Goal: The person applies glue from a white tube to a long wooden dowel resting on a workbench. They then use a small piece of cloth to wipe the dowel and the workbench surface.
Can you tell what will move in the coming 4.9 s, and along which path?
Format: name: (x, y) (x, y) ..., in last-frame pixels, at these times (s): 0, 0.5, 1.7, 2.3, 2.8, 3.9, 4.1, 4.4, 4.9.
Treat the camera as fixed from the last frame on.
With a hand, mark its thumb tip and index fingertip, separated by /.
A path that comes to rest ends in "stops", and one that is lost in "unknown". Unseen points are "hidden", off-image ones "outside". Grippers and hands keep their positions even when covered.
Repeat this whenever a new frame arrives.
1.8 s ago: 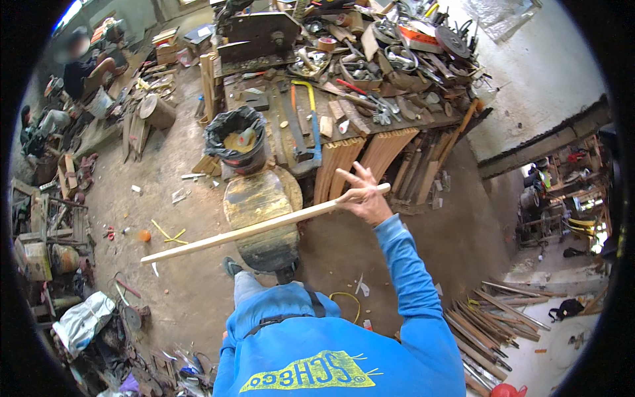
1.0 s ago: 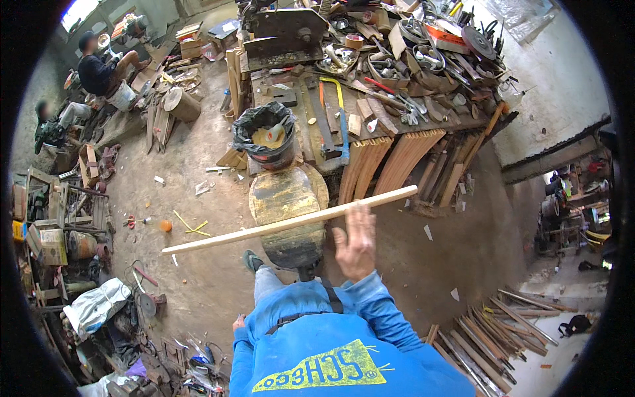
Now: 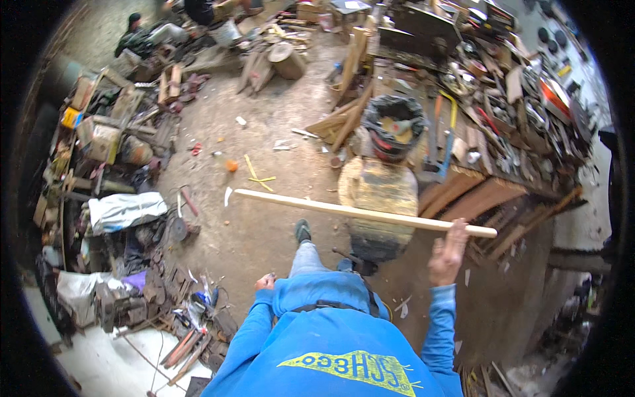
white glue bottle with red label: (401, 126) hidden (388, 106) (402, 177) (313, 242) (245, 222) (244, 221) (251, 223) (266, 227)
left hand: (271, 275)/(273, 275) (264, 279)/(265, 275) (391, 102)/(388, 100) (392, 155)/(392, 151) (269, 222)/(264, 197) (233, 248)/(235, 247) (231, 249)/(233, 248) (233, 250)/(236, 251) (237, 249)/(239, 251)
right hand: (439, 239)/(456, 221) (242, 234)/(238, 229) (408, 155)/(404, 135) (389, 179)/(407, 163) (302, 244)/(322, 236) (241, 224)/(249, 219) (240, 224)/(247, 218) (246, 225)/(254, 220) (260, 229)/(269, 227)

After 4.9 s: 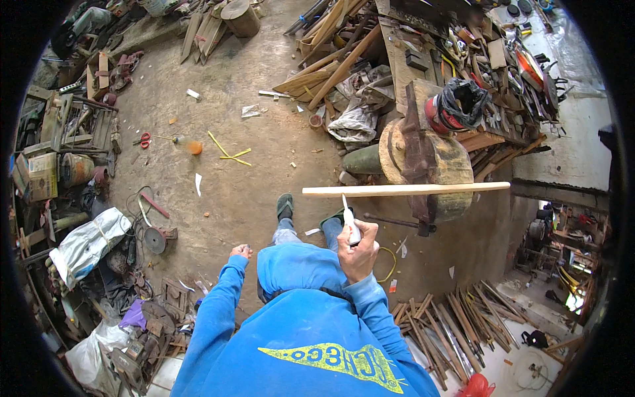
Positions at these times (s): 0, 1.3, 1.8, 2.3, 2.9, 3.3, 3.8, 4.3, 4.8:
white glue bottle with red label: (351, 225) (385, 221) (553, 168) (609, 159) hidden hidden (372, 230) (380, 224) (389, 222)
left hand: (247, 245)/(249, 245) (258, 235)/(260, 228) (277, 178)/(284, 165) (295, 178)/(300, 164) (275, 174)/(275, 159) (265, 171)/(266, 158) (223, 219)/(226, 208) (229, 217)/(232, 206) (229, 219)/(233, 209)
right hand: (344, 229)/(356, 224) (383, 221)/(394, 218) (554, 180)/(555, 143) unknown

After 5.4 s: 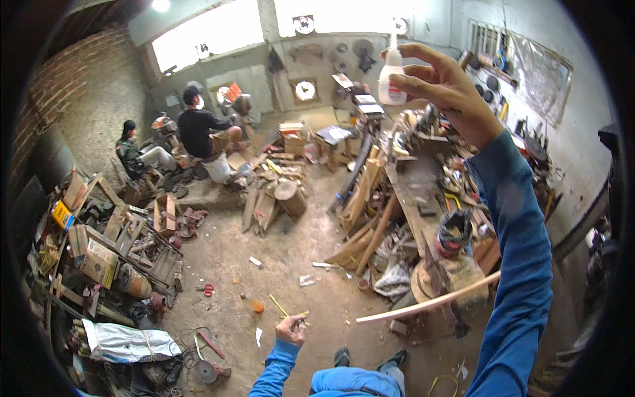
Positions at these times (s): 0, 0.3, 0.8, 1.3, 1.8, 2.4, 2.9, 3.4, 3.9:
white glue bottle with red label: (392, 78) (291, 23) (244, 0) (382, 287) (514, 334) (532, 334) (544, 303) (556, 270) (555, 265)
white glue bottle with red label: hidden hidden hidden (483, 228) (483, 228) (483, 228) (490, 208) (581, 127) hidden
left hand: (301, 324)/(302, 317) (278, 341)/(277, 335) (269, 350)/(267, 344) (338, 330)/(338, 315) (514, 311)/(514, 310) (466, 238)/(459, 229) (488, 212)/(485, 209) (566, 125)/(566, 118) (600, 114)/(597, 104)
right hand: (399, 82)/(386, 56) (304, 12)/outside outside (371, 293)/(371, 290) (523, 327)/(509, 337) (529, 333)/(530, 332) (542, 302)/(543, 303) (554, 271)/(555, 271) (554, 266)/(554, 263)

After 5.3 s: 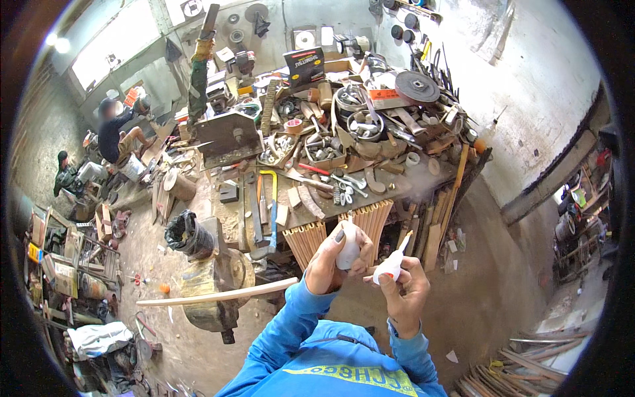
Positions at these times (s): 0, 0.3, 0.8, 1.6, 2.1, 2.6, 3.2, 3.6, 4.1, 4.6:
white glue bottle with red label: (390, 267) (374, 267) (383, 241) (390, 229) (392, 222) (374, 208) (340, 138) (296, 211) stops
white glue bottle with red label: (348, 248) (330, 249) (361, 247) (394, 251) (401, 245) (391, 231) (435, 241) (447, 312) (430, 298) (420, 215)
left hand: (339, 232)/(359, 241) (320, 229)/(345, 241) (364, 253)/(366, 234) (400, 257)/(394, 243) (408, 249)/(404, 232) (392, 226)/(387, 216) (348, 155)/(349, 152) (299, 214)/(295, 209) (330, 210)/(325, 201) (416, 229)/(414, 212)
right hand: (378, 275)/(389, 261) (364, 277)/(376, 262) (379, 253)/(385, 242) (413, 242)/(417, 245) (409, 247)/(426, 249) (414, 234)/(422, 226) (455, 250)/(459, 239) (444, 314)/(467, 310) (426, 302)/(452, 292) (435, 212)/(439, 213)

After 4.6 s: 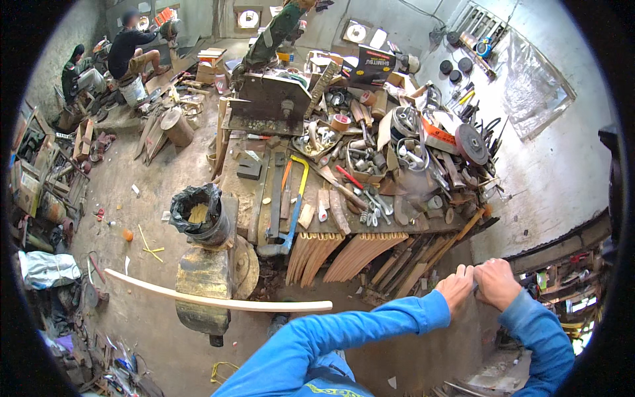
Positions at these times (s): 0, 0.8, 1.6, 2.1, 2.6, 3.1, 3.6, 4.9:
white glue bottle with red label: (473, 281) (505, 281) (501, 240) (502, 202) (527, 56) hidden outside (486, 196)
left hand: (459, 288)/(464, 274) (501, 306)/(505, 295) (497, 241)/(498, 240) (500, 202)/(500, 201) (531, 64)/(507, 50) unknown
right hand: (480, 280)/(483, 282) (523, 259)/(525, 262) (517, 227)/(518, 236) (518, 202)/(519, 196) (551, 47)/(530, 38) unknown

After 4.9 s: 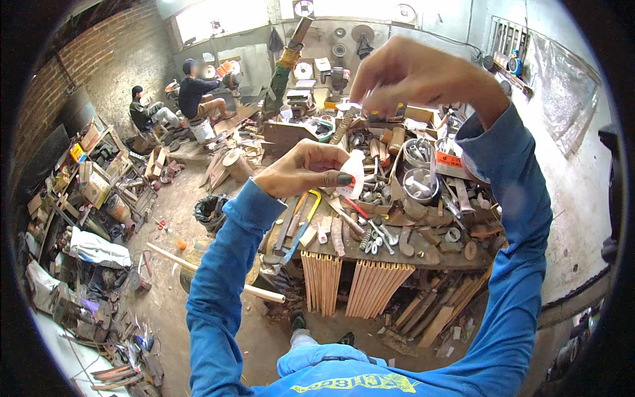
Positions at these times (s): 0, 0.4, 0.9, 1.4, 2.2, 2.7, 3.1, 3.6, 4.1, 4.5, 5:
white glue bottle with red label: (351, 177) (300, 173) (310, 210) (307, 205) (302, 184) (287, 172) (284, 172) (282, 177) (306, 194) (320, 224) (320, 225)
white glue bottle with long nozzle: hidden hidden hidden hidden (348, 65) outside outside outside (461, 116) (420, 312) (400, 303)
left hand: (346, 182)/(356, 172) (298, 180)/(303, 169) (312, 211)/(311, 206) (308, 208)/(307, 201) (305, 186)/(301, 182) (291, 175)/(286, 171) (287, 174)/(282, 171) (286, 179)/(280, 175) (309, 198)/(303, 193) (318, 227)/(319, 221) (316, 229)/(320, 216)
right hand: (370, 115)/(360, 106) (360, 236)/(358, 237) (349, 227)/(350, 225) (343, 199)/(347, 203) (349, 70)/(349, 66) outside outside outside (457, 91)/(464, 74) (421, 307)/(424, 306) (401, 303)/(406, 302)

